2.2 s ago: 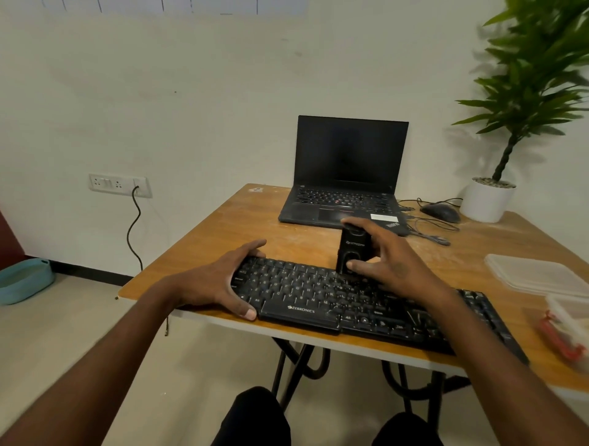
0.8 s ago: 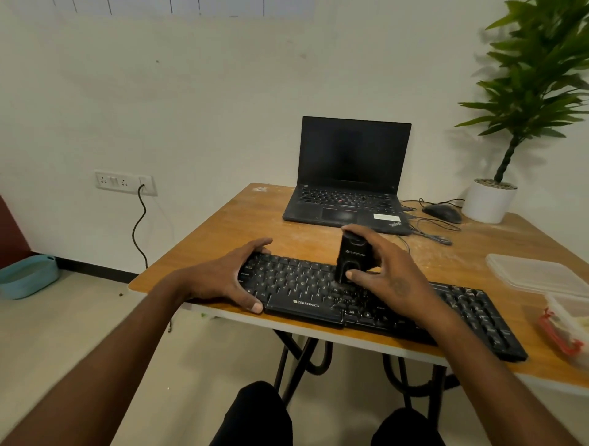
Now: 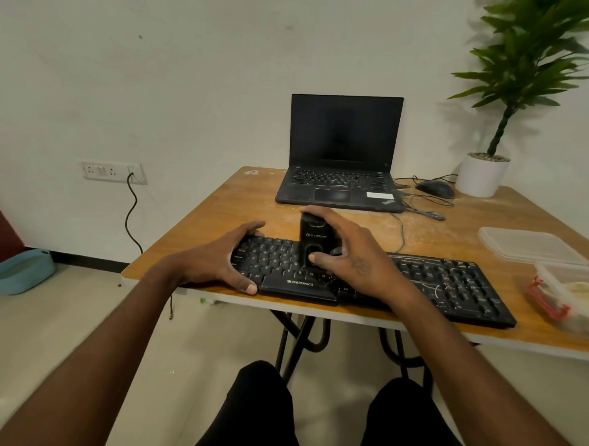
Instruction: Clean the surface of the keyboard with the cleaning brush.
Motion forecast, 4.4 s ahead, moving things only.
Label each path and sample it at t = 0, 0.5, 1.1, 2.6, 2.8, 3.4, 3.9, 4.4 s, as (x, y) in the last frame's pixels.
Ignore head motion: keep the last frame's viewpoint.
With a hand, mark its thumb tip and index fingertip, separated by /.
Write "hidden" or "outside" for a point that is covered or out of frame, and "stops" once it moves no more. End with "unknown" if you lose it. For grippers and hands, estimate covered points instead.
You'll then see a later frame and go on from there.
black cleaning brush: (317, 240) (323, 244) (350, 253) (365, 270) (338, 267) (371, 269) (362, 259) (371, 251)
right hand: (313, 254)/(306, 206) (318, 260)/(314, 210) (343, 270)/(342, 217) (356, 289)/(363, 241) (335, 286)/(332, 237) (365, 291)/(368, 240) (360, 280)/(359, 230) (368, 271)/(368, 222)

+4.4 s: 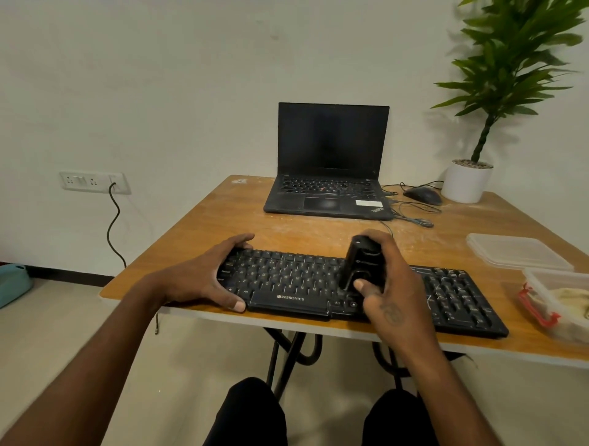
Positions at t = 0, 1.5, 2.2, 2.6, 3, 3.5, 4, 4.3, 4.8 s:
black cleaning brush: (363, 263) (341, 236) (348, 233) (321, 228) (300, 226) (337, 233) (324, 235) (350, 236) (372, 239)
left hand: (241, 309)/(255, 236) (329, 252)/(324, 199) (347, 235)/(353, 242) (321, 229)/(324, 234) (302, 233)/(297, 223) (337, 241)/(333, 221) (324, 242)/(323, 221) (349, 241)/(346, 216) (372, 246)/(368, 219)
right hand: (360, 284)/(358, 234) (331, 248)/(360, 208) (352, 246)/(366, 210) (431, 314)/(444, 222) (440, 347)/(448, 241) (442, 349)/(445, 242) (442, 340)/(448, 244) (440, 338)/(444, 247) (440, 339)/(444, 249)

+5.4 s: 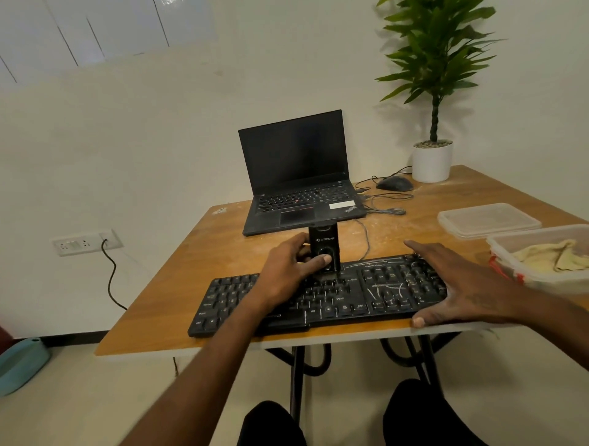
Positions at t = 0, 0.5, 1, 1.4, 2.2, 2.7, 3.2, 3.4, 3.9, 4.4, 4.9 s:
black cleaning brush: (325, 248) (325, 250) (296, 259) (326, 260) (300, 276) (294, 279) (359, 270) (338, 270) (342, 259) (351, 256) (358, 255)
left hand: (326, 258)/(320, 239) (325, 261)/(319, 235) (297, 272)/(294, 244) (326, 273)/(324, 245) (298, 293)/(297, 259) (297, 295)/(293, 259) (360, 285)/(356, 250) (339, 286)/(335, 249) (344, 272)/(337, 238) (353, 268)/(345, 234) (359, 269)/(352, 236)
right hand: (416, 326)/(403, 237) (414, 327)/(403, 239) (413, 328)/(404, 240) (414, 327)/(404, 240) (402, 326)/(394, 241) (407, 330)/(395, 240) (404, 327)/(395, 241) stops

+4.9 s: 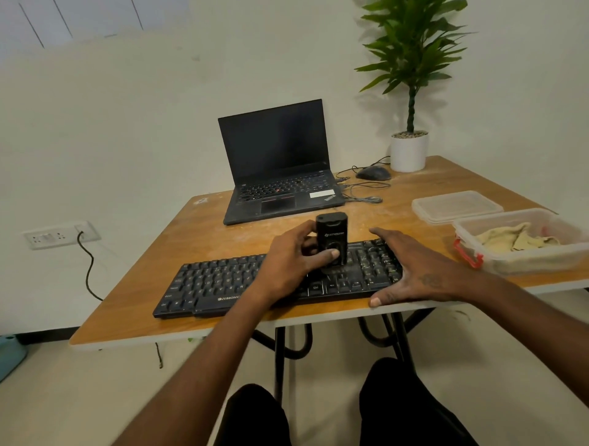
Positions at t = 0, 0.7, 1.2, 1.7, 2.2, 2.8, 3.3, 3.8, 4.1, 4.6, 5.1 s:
black cleaning brush: (332, 240) (310, 248) (313, 246) (312, 229) (325, 222) (322, 221) (347, 219) (344, 221) (315, 222) (345, 218) (378, 214)
left hand: (333, 253)/(327, 222) (312, 262)/(308, 228) (314, 259)/(308, 225) (316, 238)/(308, 209) (327, 231)/(322, 206) (324, 230)/(317, 204) (347, 230)/(339, 203) (342, 233)/(336, 206) (318, 232)/(313, 207) (347, 229)/(341, 202) (382, 223)/(372, 199)
right hand: (373, 306)/(368, 228) (373, 306)/(368, 228) (373, 306)/(368, 228) (373, 306)/(368, 226) (373, 306)/(368, 226) (376, 308)/(372, 220) (375, 307)/(374, 219) (379, 308)/(376, 217) (381, 306)/(381, 214) (381, 303)/(389, 209) (384, 293)/(402, 201)

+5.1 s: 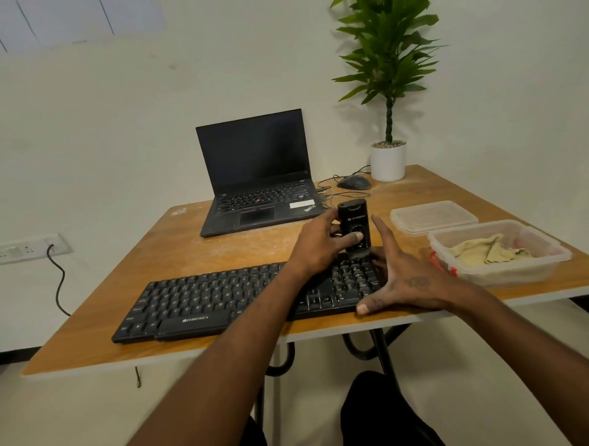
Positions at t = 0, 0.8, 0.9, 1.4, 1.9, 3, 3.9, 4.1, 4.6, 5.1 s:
black cleaning brush: (354, 226) (326, 232) (325, 233) (324, 238) (349, 236) (369, 247) (334, 254) (374, 258) (351, 265) (330, 267)
left hand: (358, 236)/(349, 211) (328, 242)/(322, 214) (327, 244)/(321, 216) (327, 248)/(320, 220) (351, 248)/(342, 219) (369, 255)/(359, 226) (337, 267)/(329, 232) (373, 269)/(363, 237) (352, 274)/(345, 241) (332, 281)/(326, 241)
right hand: (359, 311)/(377, 214) (356, 310)/(373, 214) (356, 311)/(374, 215) (357, 311)/(372, 215) (356, 311)/(371, 214) (356, 310)/(366, 217) (361, 321)/(364, 222) (362, 320)/(358, 236) (359, 321)/(365, 223) (362, 319)/(366, 224)

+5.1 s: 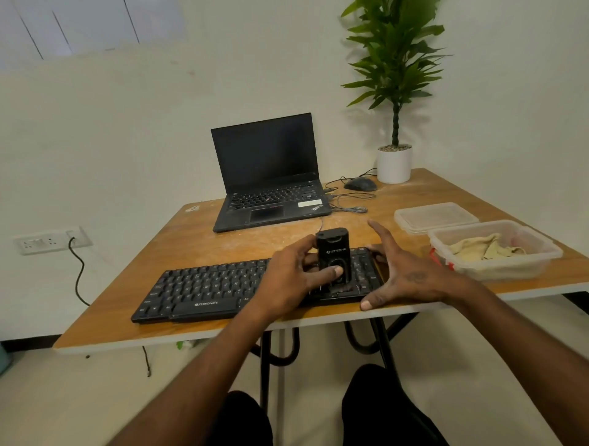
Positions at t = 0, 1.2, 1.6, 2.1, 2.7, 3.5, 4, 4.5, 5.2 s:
black cleaning brush: (334, 258) (351, 240) (353, 229) (357, 253) (349, 245) (351, 249) (339, 231) (331, 254) (329, 260)
left hand: (336, 271)/(332, 235) (352, 250)/(345, 221) (356, 236)/(346, 210) (359, 265)/(353, 231) (351, 254)/(345, 223) (352, 259)/(347, 227) (345, 237)/(338, 213) (332, 264)/(329, 232) (332, 275)/(328, 242)

